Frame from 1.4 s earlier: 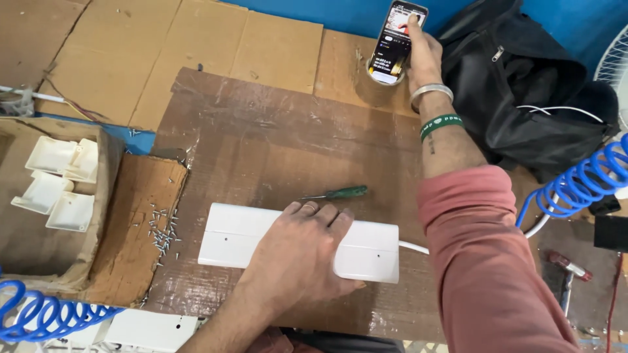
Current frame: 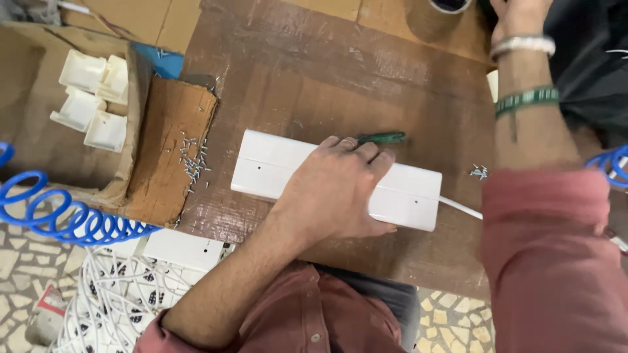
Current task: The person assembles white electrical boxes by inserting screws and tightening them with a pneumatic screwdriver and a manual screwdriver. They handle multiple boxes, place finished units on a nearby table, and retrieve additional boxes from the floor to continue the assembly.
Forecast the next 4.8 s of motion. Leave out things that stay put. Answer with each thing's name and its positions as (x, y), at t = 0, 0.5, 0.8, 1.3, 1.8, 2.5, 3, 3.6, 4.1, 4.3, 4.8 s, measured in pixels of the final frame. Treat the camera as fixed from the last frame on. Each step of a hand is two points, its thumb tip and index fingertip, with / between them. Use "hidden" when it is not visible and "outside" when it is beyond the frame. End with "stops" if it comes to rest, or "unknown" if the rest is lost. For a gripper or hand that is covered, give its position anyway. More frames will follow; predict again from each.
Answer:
white electrical box with cable: (336, 181) (326, 185) (327, 176) (325, 171) (338, 174) (339, 162) (338, 157) (332, 158) (336, 163) (338, 163) (313, 162)
small silver screw: hidden hidden hidden hidden hidden (446, 193) (424, 178) (420, 177) (421, 182) stops
left hand: (383, 226)/(379, 157) (397, 229)/(378, 156) (396, 226)/(382, 153) (404, 218)/(382, 138) (416, 221)/(395, 142) (414, 213)/(403, 141) (418, 212)/(405, 143) (415, 210)/(399, 142) (421, 215)/(404, 142) (421, 215)/(407, 143) (407, 211)/(404, 148)

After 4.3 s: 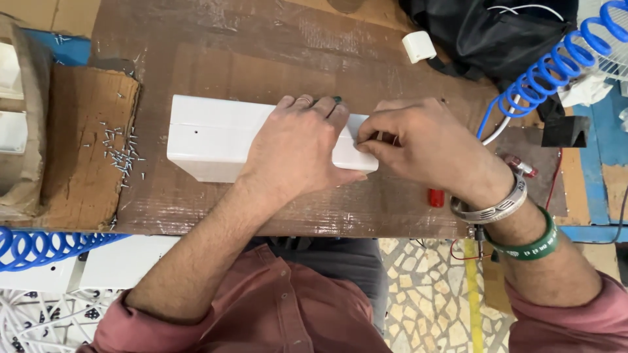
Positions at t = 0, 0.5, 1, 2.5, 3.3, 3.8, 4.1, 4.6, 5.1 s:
white electrical box with cable: (272, 140) (245, 141) (278, 131) (279, 140) (280, 134) (281, 138) (276, 138) (279, 132) (277, 131)
silver pneumatic screwdriver: (477, 230) (477, 230) (477, 230) (540, 175) (521, 51) (491, 58) (485, 48) (495, 63) (449, 58)
small silver screw: (356, 145) (359, 147) (361, 148) (364, 138) (370, 133) (369, 138) hidden hidden hidden
left hand: (359, 177)/(335, 110) (346, 176)/(333, 116) (312, 175)/(325, 121) (374, 172)/(350, 105) (364, 140)/(362, 132) (362, 144)/(366, 123) (365, 172)/(359, 122) (371, 167)/(356, 124) (370, 163)/(356, 119)
right hand: (366, 149)/(362, 136) (355, 145)/(357, 124) (361, 150)/(384, 142) (535, 167)/(506, 160) (441, 67)/(428, 52) (407, 114)/(384, 82) (386, 105)/(379, 74) (386, 109)/(390, 71) (356, 115)/(364, 82)

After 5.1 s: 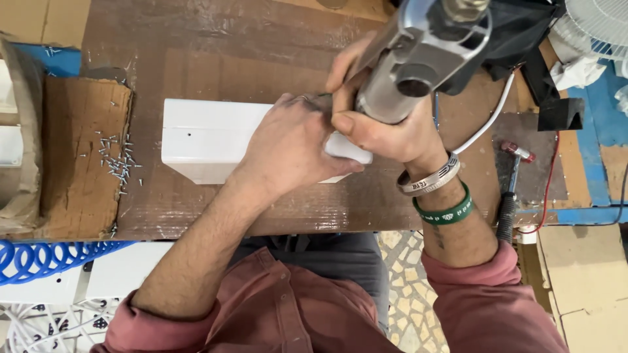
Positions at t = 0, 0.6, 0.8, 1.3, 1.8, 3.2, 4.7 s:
white electrical box with cable: (265, 140) (265, 139) (264, 140) (277, 147) (280, 159) stops
silver pneumatic screwdriver: (412, 67) (401, 54) (409, 59) (437, 86) (481, 98) (588, 217) (409, 233)
left hand: (360, 168)/(345, 125) (358, 166)/(340, 126) (357, 166)/(339, 129) (376, 186)/(363, 130) (385, 196)/(372, 138) (405, 112)/(402, 111) (300, 252)/(304, 240)
right hand: (335, 124)/(343, 90) (333, 115)/(343, 83) (338, 111)/(348, 81) (382, 113)/(392, 77) (435, 125)/(440, 84) (568, 214)/(554, 189) (395, 237)/(376, 192)

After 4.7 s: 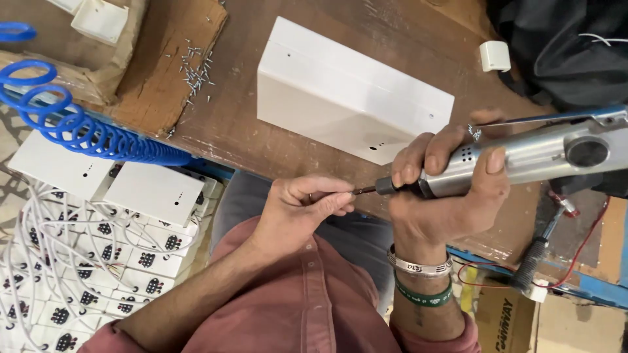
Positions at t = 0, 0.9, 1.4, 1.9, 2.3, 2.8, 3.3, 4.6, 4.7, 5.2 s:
white electrical box with cable: (348, 96) (348, 96) (351, 133) (351, 133) (348, 131) (349, 130) (350, 126) (328, 105) (333, 109) (297, 140)
silver pneumatic screwdriver: (510, 162) (447, 96) outside outside outside outside outside (529, 192) (519, 206) (508, 208)
small silver screw: (432, 116) (432, 116) (432, 116) (432, 116) (432, 116) (432, 116) (432, 116) (417, 132) (422, 136) (371, 185)
small silver screw: (350, 192) (321, 165) (297, 90) (291, 85) (286, 83) (266, 78) (267, 76) (265, 73) (266, 81) (231, 131)
left hand: (342, 200)/(349, 190) (311, 170)/(313, 141) (291, 94)/(275, 48) (285, 86)/(271, 47) (277, 78)/(265, 41) (255, 34)/(274, 48) (255, 31)/(272, 42) (266, 33)/(256, 24) (263, 35)/(253, 26) (218, 88)/(242, 93)
right hand: (503, 155)/(474, 124) (452, 83)/(420, 52) outside outside (293, 5)/outside (272, 11)/outside (271, 8)/outside (499, 197)/(534, 194) (492, 217)/(528, 211) (420, 168)/(362, 172)

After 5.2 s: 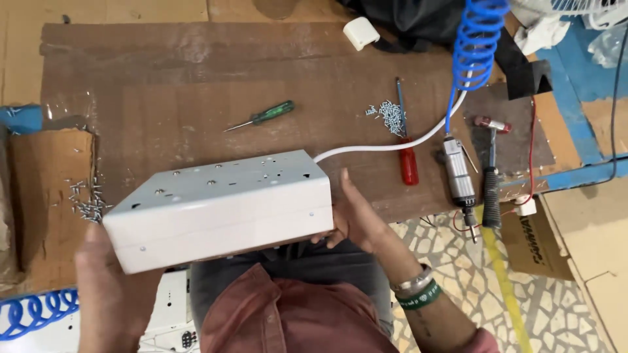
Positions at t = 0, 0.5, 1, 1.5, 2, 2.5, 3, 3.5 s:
white electrical box with cable: (222, 211) (238, 212) (249, 163) (238, 168) (239, 167) (240, 158) (262, 152) (249, 148)
red-headed mallet with black grip: (491, 171) (491, 171) (491, 171) (491, 171) (491, 171) (490, 155) (527, 83) (411, 76)
left hand: (101, 226)/(143, 204) (178, 226)/(167, 204) (209, 206)/(154, 127) (327, 194)/(285, 128) (330, 189)/(289, 127) (320, 182)/(272, 124) (344, 181)/(299, 119) (334, 170)/(285, 110)
right hand: (348, 175)/(309, 198) (319, 202)/(312, 188) (314, 196)/(324, 140) (317, 195)/(327, 136) (318, 195)/(331, 142) (477, 168)/(495, 163) (534, 127)/(555, 105) (456, 104)/(433, 74)

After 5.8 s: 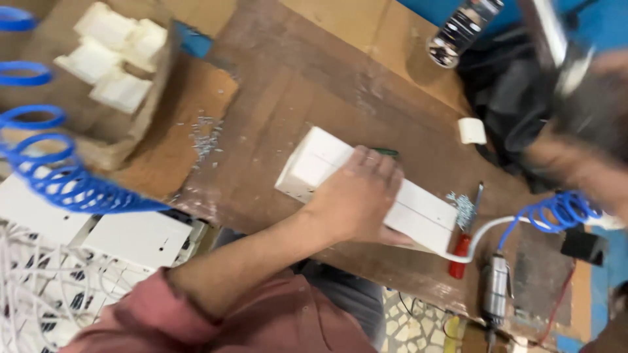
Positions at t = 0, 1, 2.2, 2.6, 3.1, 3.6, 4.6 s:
white electrical box with cable: (368, 191) (342, 176) (351, 181) (346, 185) (343, 179) (336, 180) (323, 216)
red-headed mallet with black grip: (569, 74) (502, 227) (531, 270) stops
left hand: (408, 243)/(386, 171) (401, 243)/(389, 164) (403, 242)/(387, 167) (404, 245)/(384, 169) (403, 244)/(386, 165) (396, 245)/(381, 166) (367, 289)/(371, 226)
right hand: (537, 173)/(543, 133) (518, 240)/(509, 219) (478, 215)/(484, 207) (430, 181)/(432, 179) (426, 181)/(433, 184) (437, 173)/(435, 171) (361, 182)/(356, 170)

